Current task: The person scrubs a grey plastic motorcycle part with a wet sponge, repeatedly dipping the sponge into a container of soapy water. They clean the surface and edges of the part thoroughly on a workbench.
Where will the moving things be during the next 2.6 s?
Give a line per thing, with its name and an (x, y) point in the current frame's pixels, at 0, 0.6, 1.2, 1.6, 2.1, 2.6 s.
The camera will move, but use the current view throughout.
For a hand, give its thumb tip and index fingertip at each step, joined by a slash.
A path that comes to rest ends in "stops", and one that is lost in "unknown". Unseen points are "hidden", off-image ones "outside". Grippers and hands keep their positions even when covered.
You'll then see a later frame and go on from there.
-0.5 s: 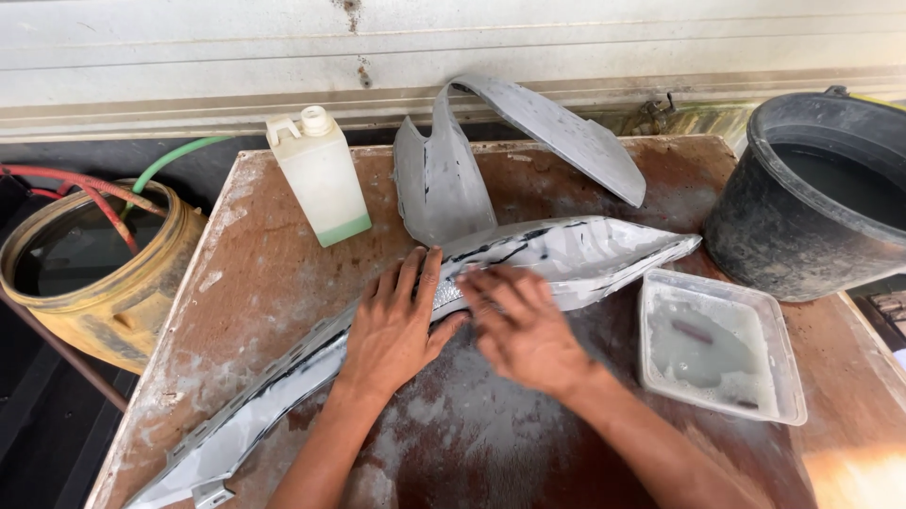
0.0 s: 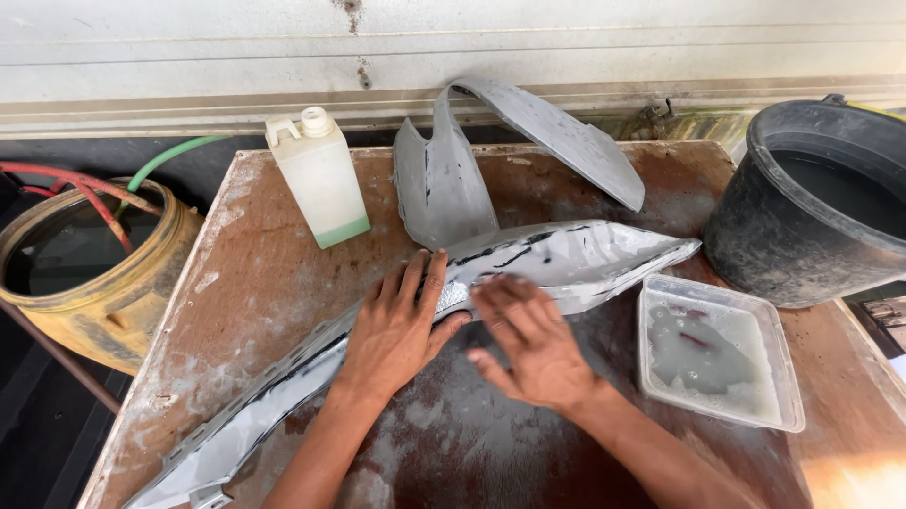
small grey scrubbing sponge: (503, 297) (508, 283) (555, 255) (538, 255) (496, 272) (526, 260)
right hand: (464, 350)/(468, 292) (475, 338)/(481, 279) (520, 299)/(532, 242) (497, 302)/(512, 245) (457, 331)/(469, 268) (492, 307)/(497, 252)

